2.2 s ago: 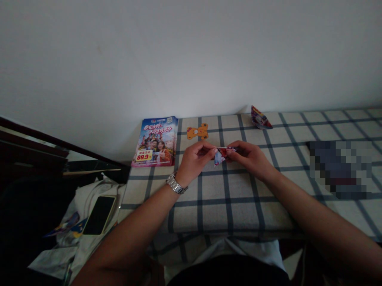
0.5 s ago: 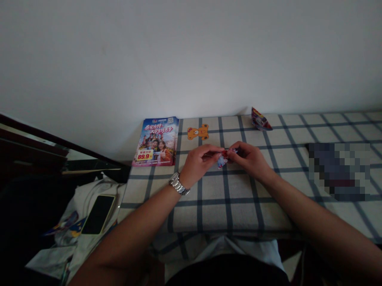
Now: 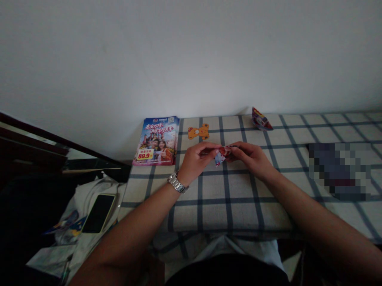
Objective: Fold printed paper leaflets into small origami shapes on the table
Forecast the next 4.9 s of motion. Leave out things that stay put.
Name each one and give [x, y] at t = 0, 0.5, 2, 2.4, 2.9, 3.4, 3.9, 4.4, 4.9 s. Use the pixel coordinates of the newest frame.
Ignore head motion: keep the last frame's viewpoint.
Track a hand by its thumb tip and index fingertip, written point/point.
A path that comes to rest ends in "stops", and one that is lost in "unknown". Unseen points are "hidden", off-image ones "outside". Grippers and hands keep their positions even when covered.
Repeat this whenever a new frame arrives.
right hand: [232, 149]/[226, 152] [232, 148]/[226, 152] [228, 153]/[227, 156] [227, 154]/[225, 156] [230, 149]/[226, 151] [231, 149]/[229, 153] [234, 146]/[228, 152] [228, 152]/[229, 155] [229, 151]/[231, 158]

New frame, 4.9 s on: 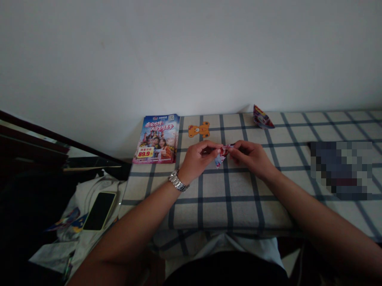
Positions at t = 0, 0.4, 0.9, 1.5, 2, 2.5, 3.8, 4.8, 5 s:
right hand: [230, 149]/[232, 156] [234, 146]/[233, 158] [229, 150]/[230, 159] [228, 150]/[230, 159] [226, 154]/[229, 161] [226, 154]/[227, 160] [225, 157]/[228, 166] stops

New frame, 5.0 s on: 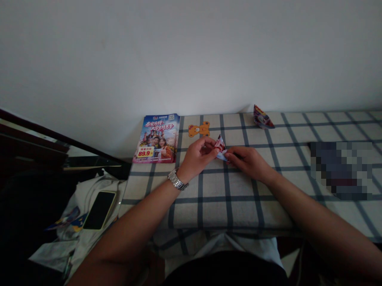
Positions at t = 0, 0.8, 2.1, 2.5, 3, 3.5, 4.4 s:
left hand: [222, 151]/[218, 148] [224, 154]/[222, 155] [222, 149]/[218, 150] [225, 153]/[222, 151] [225, 155]/[223, 155] [225, 155]/[223, 156] [225, 156]/[225, 153]

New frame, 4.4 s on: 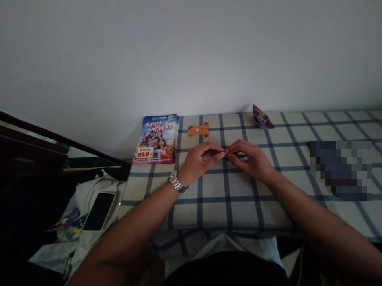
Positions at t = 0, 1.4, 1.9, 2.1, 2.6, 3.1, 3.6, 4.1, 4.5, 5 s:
left hand: [225, 156]/[224, 153] [223, 156]/[222, 156] [222, 152]/[222, 152] [221, 151]/[221, 150] [216, 149]/[215, 150] [221, 154]/[221, 155] [222, 156]/[222, 156] [224, 156]/[224, 155] [226, 159]/[223, 154] [224, 155]/[220, 147]
right hand: [229, 157]/[229, 158] [226, 159]/[226, 160] [229, 153]/[227, 153] [229, 153]/[227, 152] [230, 153]/[229, 153] [227, 157]/[225, 156] [227, 156]/[226, 157] [227, 155]/[225, 153] [227, 158]/[224, 153] [227, 153]/[225, 144]

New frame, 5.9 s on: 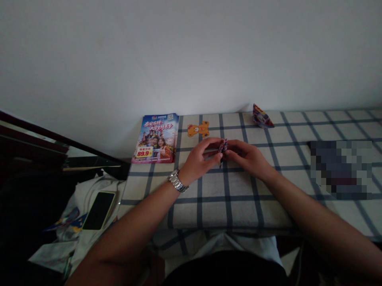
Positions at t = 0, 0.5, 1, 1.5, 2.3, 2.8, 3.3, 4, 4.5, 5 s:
left hand: [224, 157]/[224, 142] [224, 156]/[223, 141] [223, 153]/[222, 141] [220, 152]/[222, 142] [217, 149]/[225, 143] [223, 154]/[223, 147] [223, 156]/[222, 147] [223, 152]/[222, 145] [221, 148]/[219, 147] [220, 147]/[224, 144]
right hand: [226, 154]/[221, 146] [226, 155]/[220, 144] [228, 154]/[223, 143] [230, 151]/[224, 141] [233, 145]/[228, 142] [230, 149]/[225, 145] [228, 151]/[228, 141] [224, 157]/[225, 154] [225, 159]/[225, 157] [225, 159]/[225, 158]

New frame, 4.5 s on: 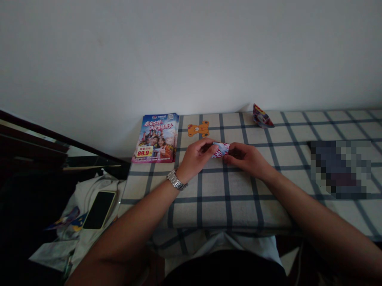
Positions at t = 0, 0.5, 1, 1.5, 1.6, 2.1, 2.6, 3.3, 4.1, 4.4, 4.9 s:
folded printed paper leaflet: [220, 149] [220, 150] [220, 150] [220, 152] [220, 153] [220, 153] [220, 155] [218, 161] [221, 152] [221, 152] [222, 155]
left hand: [221, 147]/[219, 147] [220, 146]/[224, 144] [219, 146]/[222, 145] [221, 149]/[220, 148] [222, 151]/[221, 149] [221, 150]/[218, 151] [221, 151]/[218, 152] [224, 152]/[221, 155] [221, 149]/[219, 148] [220, 149]/[217, 151] [223, 152]/[218, 156]
right hand: [224, 159]/[225, 156] [225, 159]/[225, 157] [223, 160]/[222, 157] [224, 159]/[225, 160] [225, 159]/[225, 160] [225, 157]/[222, 156] [224, 158]/[223, 160] [223, 161]/[223, 165] [227, 153]/[228, 159] [227, 153]/[227, 159] [226, 155]/[221, 150]

